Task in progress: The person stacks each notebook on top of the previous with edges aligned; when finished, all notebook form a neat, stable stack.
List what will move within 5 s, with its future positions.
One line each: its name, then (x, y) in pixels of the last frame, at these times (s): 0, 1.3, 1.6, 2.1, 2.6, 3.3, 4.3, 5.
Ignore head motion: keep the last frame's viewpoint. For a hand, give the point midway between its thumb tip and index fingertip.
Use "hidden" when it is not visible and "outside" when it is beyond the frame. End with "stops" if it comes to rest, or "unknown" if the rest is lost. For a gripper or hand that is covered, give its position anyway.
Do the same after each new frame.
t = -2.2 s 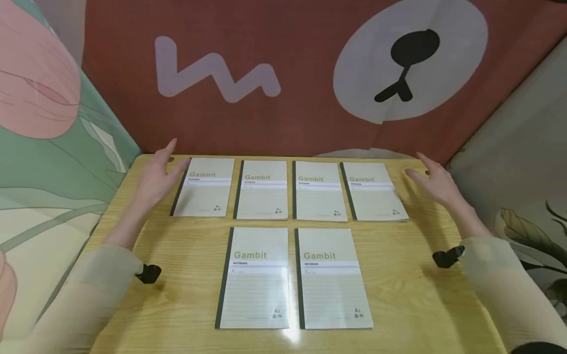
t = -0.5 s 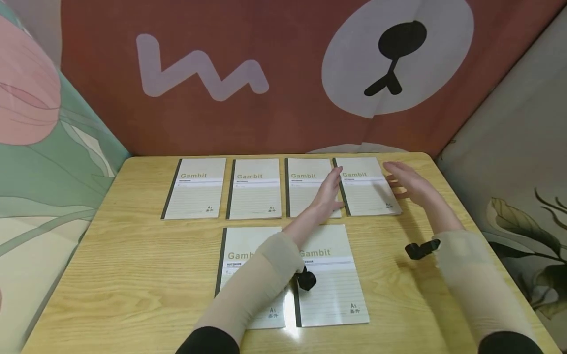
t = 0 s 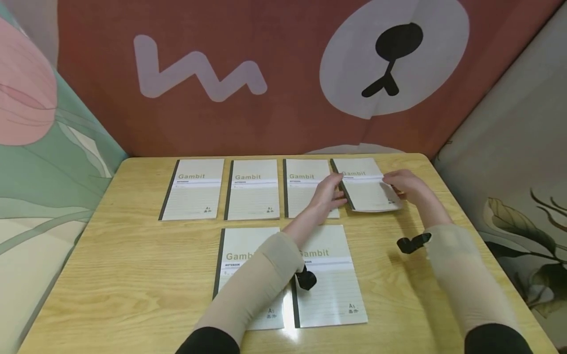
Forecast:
white Gambit notebook: (365, 184) (324, 177) (315, 181) (310, 185) stops
left hand: (343, 175) (300, 177) (291, 181) (286, 185) (288, 193) (288, 191) stops
right hand: (387, 178) (347, 174) (339, 178) (333, 182) stops

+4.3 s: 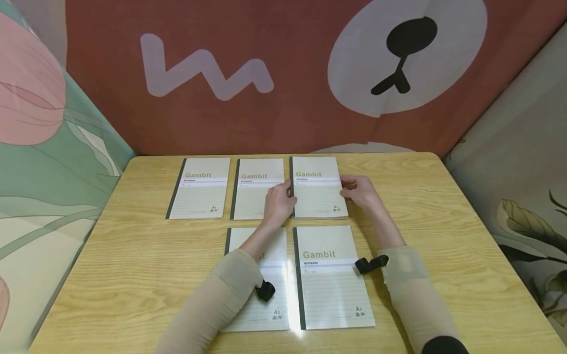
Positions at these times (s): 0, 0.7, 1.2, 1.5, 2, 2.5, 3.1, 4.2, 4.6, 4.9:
white Gambit notebook: (256, 188) (256, 188) (256, 188) (256, 188) (256, 188) (256, 188) (258, 186) (276, 176) (298, 177) (309, 178)
left hand: (295, 190) (297, 189) (251, 162) (236, 161) (231, 161) (231, 164) (231, 174) (252, 174) (273, 175) (284, 177)
right hand: (342, 184) (343, 182) (331, 158) (310, 155) (291, 159) (285, 163) (284, 175) (305, 168) (324, 170) (335, 171)

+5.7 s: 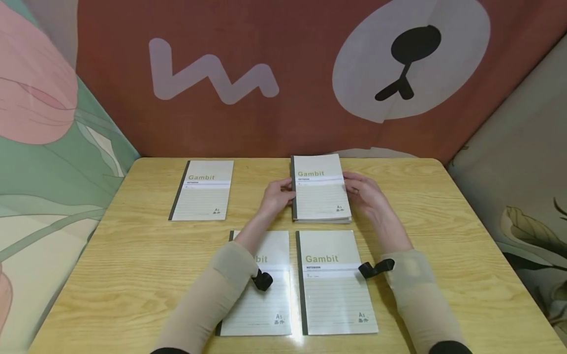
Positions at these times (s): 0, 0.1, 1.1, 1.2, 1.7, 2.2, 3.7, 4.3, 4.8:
right hand: (346, 177) (347, 177) (349, 177) (349, 177) (350, 177) (349, 178) (347, 179) (349, 179) (360, 177)

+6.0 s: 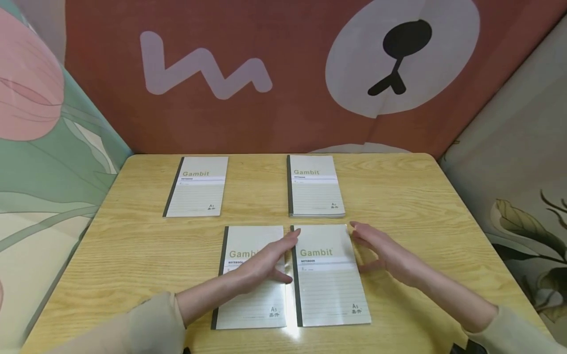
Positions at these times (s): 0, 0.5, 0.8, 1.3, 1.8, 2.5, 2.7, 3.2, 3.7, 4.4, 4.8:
white Gambit notebook: (330, 273) (330, 273) (334, 272) (333, 270) (332, 241) (321, 187) (318, 183) stops
left hand: (300, 232) (302, 236) (298, 237) (299, 246) (295, 224) (293, 180) (293, 178) stops
right hand: (357, 225) (357, 231) (352, 241) (355, 241) (357, 214) (345, 171) stops

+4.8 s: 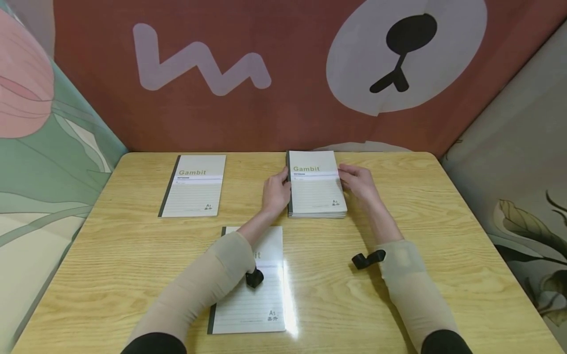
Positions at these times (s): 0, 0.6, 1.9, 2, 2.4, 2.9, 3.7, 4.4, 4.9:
white Gambit notebook: (250, 284) (250, 284) (250, 284) (250, 284) (250, 284) (250, 284) (250, 284) (251, 276) (249, 267)
left hand: (290, 173) (290, 174) (270, 172) (261, 176) (226, 201) (213, 225) (216, 230) (215, 243) (222, 245)
right hand: (342, 168) (341, 170) (348, 163) (348, 164) (333, 185) (309, 215) (285, 246) stops

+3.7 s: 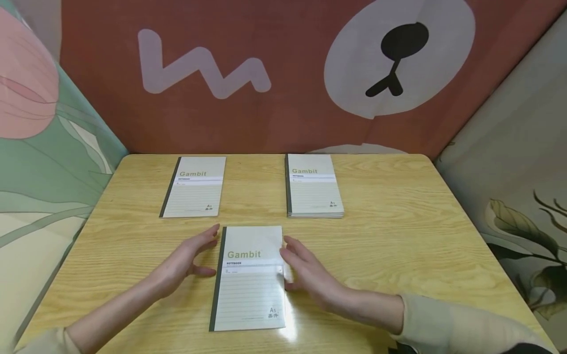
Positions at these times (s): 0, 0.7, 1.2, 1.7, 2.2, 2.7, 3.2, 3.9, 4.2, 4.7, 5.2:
white Gambit notebook: (249, 276) (253, 272) (251, 263) (268, 221) (293, 176) (312, 166) (313, 171) (314, 176) stops
left hand: (218, 229) (217, 242) (223, 244) (237, 205) (261, 163) (282, 158) (287, 169) (288, 175) (288, 177) stops
right hand: (285, 244) (286, 247) (286, 244) (300, 208) (325, 166) (340, 157) (340, 162) (338, 169) (338, 171) stops

